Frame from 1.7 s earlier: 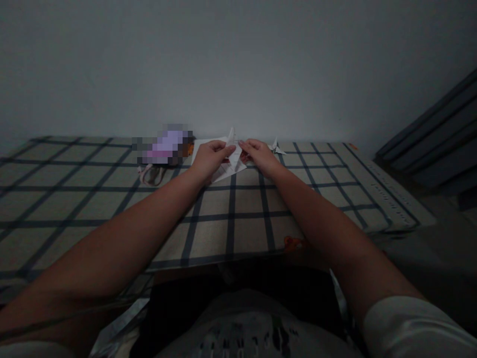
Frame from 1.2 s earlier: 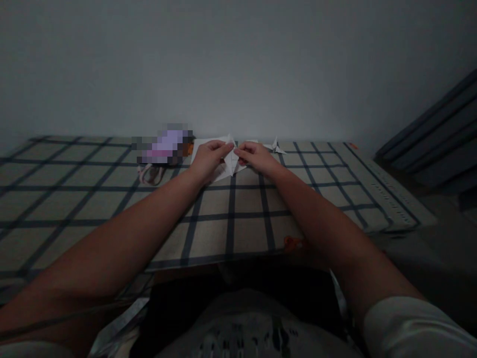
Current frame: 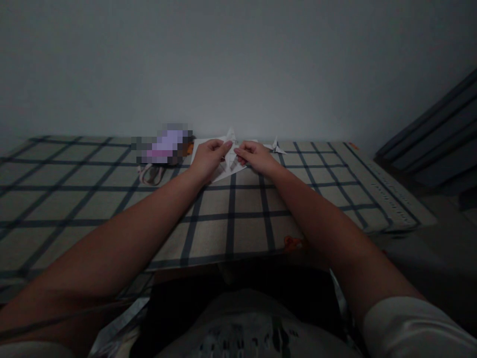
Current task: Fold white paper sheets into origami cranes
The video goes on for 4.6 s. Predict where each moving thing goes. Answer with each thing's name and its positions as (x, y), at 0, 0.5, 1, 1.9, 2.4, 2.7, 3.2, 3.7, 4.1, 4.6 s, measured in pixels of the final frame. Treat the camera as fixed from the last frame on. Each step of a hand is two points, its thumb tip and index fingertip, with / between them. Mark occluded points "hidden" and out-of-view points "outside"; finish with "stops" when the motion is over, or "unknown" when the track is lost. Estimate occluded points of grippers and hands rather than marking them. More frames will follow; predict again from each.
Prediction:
left hand: (233, 142)/(228, 151) (230, 145)/(229, 146) (230, 149)/(232, 150) (235, 150)/(236, 152) (235, 150)/(232, 157) (235, 155)/(231, 160) (232, 156)/(231, 158) (231, 156)/(230, 158) (233, 153)/(233, 155) (236, 153)/(236, 155)
right hand: (233, 149)/(240, 157) (237, 144)/(239, 139) (237, 149)/(235, 139) (240, 157)/(236, 148) (239, 158)/(236, 155) (240, 158)/(237, 155) (241, 155)/(236, 154) (240, 157)/(236, 155) (240, 154)/(237, 153) (239, 150)/(239, 150)

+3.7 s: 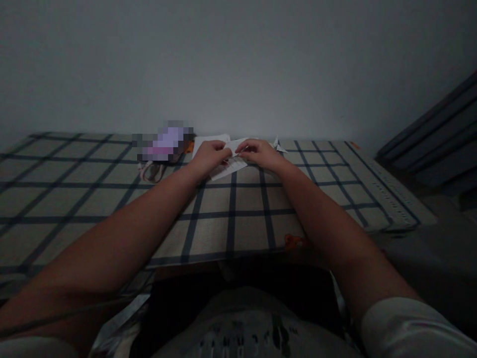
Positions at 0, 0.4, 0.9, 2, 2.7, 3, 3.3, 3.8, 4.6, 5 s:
left hand: (231, 154)/(231, 156) (234, 151)/(234, 153) (237, 151)/(236, 153) (239, 152)/(230, 161) (236, 147)/(230, 155) (237, 151)/(229, 157) (239, 151)/(232, 157) (236, 148)/(232, 152) stops
right hand: (240, 155)/(237, 154) (241, 152)/(238, 151) (239, 148)/(240, 148) (239, 151)/(241, 150) (238, 143)/(239, 147) (239, 145)/(241, 150) (238, 144)/(241, 150) (236, 145)/(239, 152) (235, 148)/(240, 156) (235, 150)/(238, 158)

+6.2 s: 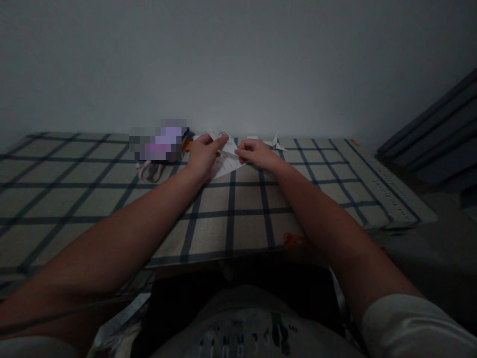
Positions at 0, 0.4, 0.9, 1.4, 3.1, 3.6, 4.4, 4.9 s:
left hand: (228, 136)/(224, 137) (223, 132)/(217, 140) (230, 134)/(227, 141) (230, 140)/(225, 145) (231, 145)/(225, 147) (235, 146)/(224, 146) (237, 149)/(234, 139) (236, 147)/(235, 140)
right hand: (235, 152)/(241, 157) (236, 151)/(238, 155) (235, 150)/(240, 154) (239, 147)/(240, 140) (236, 150)/(236, 150) (236, 151)/(236, 151) (237, 145)/(238, 147) (238, 141)/(241, 139)

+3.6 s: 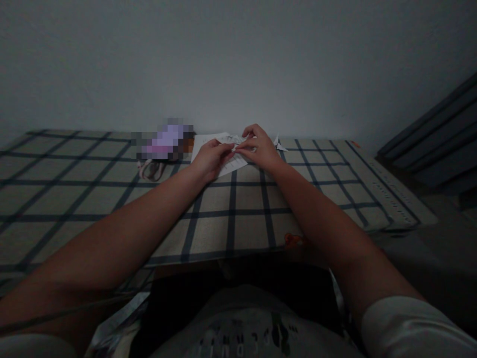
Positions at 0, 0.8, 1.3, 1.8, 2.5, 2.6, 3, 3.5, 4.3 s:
left hand: (236, 146)/(225, 146) (238, 149)/(236, 138) (237, 146)/(236, 140) (240, 143)/(240, 144) (237, 141)/(238, 144) stops
right hand: (237, 151)/(236, 151) (238, 145)/(239, 147) (239, 141)/(242, 139) (238, 142)/(243, 144) (235, 139)/(244, 147) (235, 138)/(244, 147) (234, 133)/(241, 144) (233, 140)/(239, 145) (232, 136)/(239, 146)

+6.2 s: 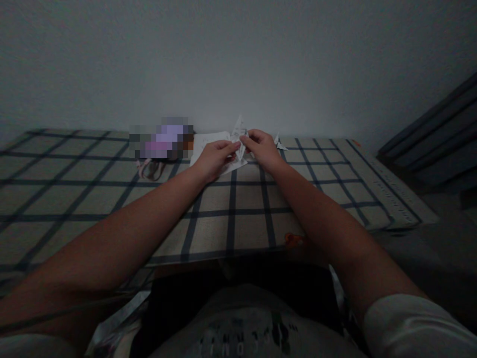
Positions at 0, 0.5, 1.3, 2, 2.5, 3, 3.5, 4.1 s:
left hand: (241, 143)/(236, 152) (244, 143)/(243, 150) (241, 139)/(244, 147) (248, 153)/(243, 155) (239, 142)/(239, 156) unknown

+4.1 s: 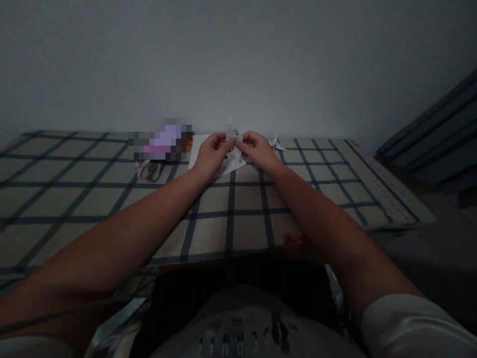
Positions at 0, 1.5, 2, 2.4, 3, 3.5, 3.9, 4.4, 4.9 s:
left hand: (235, 139)/(231, 139) (231, 146)/(229, 133) (232, 150)/(231, 134) (234, 151)/(233, 136) (236, 151)/(233, 136) (235, 149)/(232, 135) (234, 147)/(229, 133) (237, 149)/(232, 150) (238, 148)/(233, 153)
right hand: (232, 141)/(242, 145) (237, 152)/(232, 149) (237, 150)/(236, 149) (236, 148)/(236, 149) (237, 145)/(240, 138) (237, 140)/(243, 134) (235, 142)/(237, 145) (238, 143)/(240, 148) (236, 140)/(241, 148)

